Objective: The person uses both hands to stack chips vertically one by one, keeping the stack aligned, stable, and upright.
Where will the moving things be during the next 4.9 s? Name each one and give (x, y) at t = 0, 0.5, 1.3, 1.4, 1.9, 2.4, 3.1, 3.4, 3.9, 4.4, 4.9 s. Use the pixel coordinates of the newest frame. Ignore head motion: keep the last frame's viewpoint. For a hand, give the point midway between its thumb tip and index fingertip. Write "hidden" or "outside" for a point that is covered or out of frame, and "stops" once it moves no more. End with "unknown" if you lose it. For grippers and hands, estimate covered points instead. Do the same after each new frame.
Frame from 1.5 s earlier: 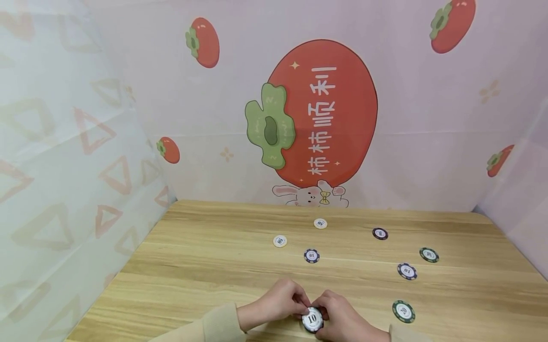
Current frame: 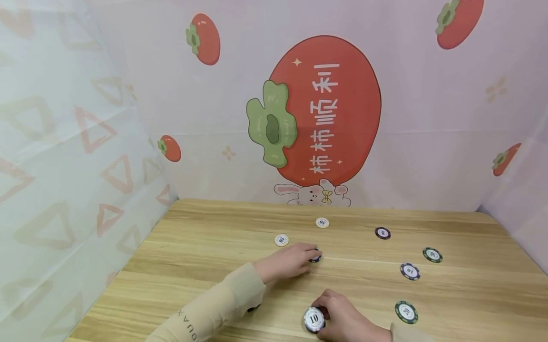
blue 10 poker chip: (315, 256) (316, 258) (313, 259) (312, 259) (308, 262) (306, 276) (303, 303) (304, 308) (307, 313) (312, 317) (313, 317)
left hand: (313, 263) (317, 260) (310, 256) (310, 256) (307, 261) (305, 276) (304, 301) (300, 304) (300, 309) (303, 313) (305, 314)

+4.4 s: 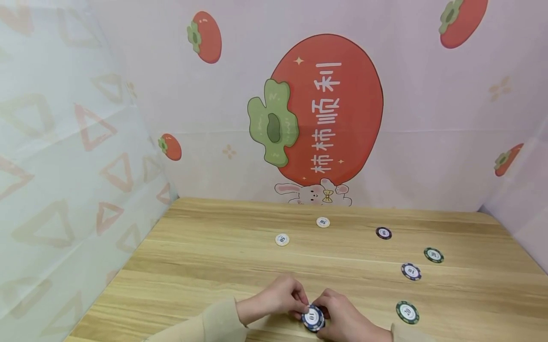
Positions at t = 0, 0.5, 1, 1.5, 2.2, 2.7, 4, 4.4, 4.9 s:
white 50 poker chip: (283, 239) (283, 239) (283, 239) (283, 239) (285, 241) (286, 243) (291, 260) (296, 281) (302, 298)
left hand: (304, 313) (305, 314) (302, 292) (290, 255) (284, 242) (283, 242) (288, 257) (296, 278) (300, 294)

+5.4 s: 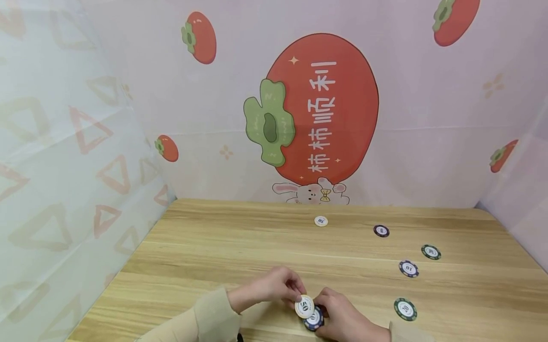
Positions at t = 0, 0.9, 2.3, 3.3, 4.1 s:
white 50 poker chip: (304, 306) (312, 315) stops
left hand: (299, 302) (305, 311) (308, 266) (321, 230) (323, 221)

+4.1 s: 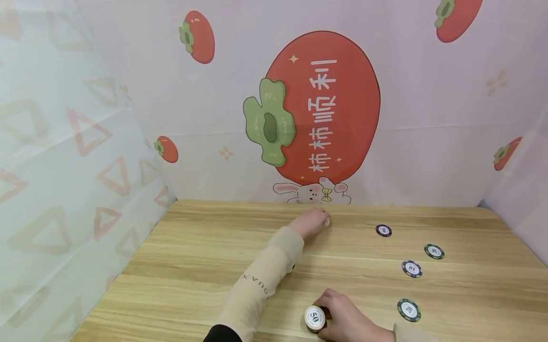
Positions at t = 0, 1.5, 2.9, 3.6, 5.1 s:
white 50 poker chip: (326, 221) (324, 223) (318, 242) (315, 264) (310, 310)
left hand: (324, 222) (320, 219) (318, 241) (315, 263) (304, 307)

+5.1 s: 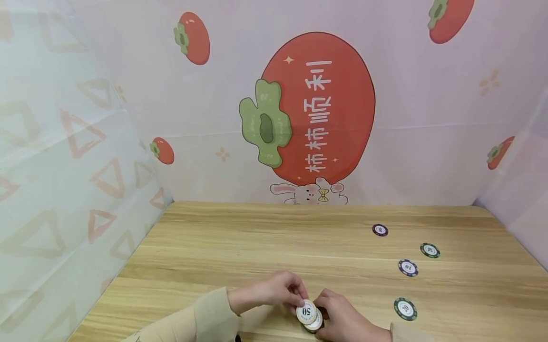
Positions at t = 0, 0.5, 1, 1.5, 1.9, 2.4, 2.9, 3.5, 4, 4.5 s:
green 20 poker chip: (405, 309) (405, 309) (405, 309) (405, 309) (405, 309) (405, 309) (405, 309) (404, 308) (398, 312) (380, 316)
left hand: (302, 307) (304, 310) (305, 311) (307, 319) (308, 325) stops
right hand: (310, 327) (309, 329) (309, 328) (309, 327) (329, 321) (369, 307) (390, 311) (397, 312) (390, 311) (374, 311)

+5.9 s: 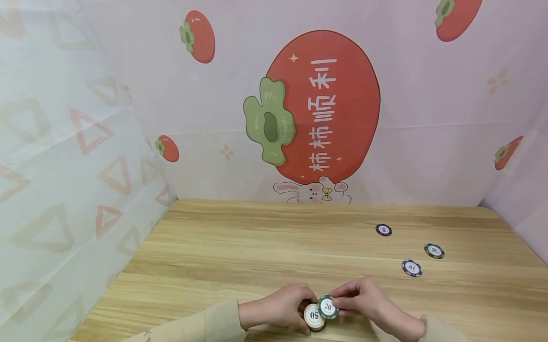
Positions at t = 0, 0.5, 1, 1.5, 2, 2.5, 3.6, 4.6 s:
green 20 poker chip: (328, 307) (320, 311) (316, 314) stops
right hand: (327, 304) (320, 308) (316, 311) (315, 314) (330, 300) (372, 283) (405, 271) (401, 275)

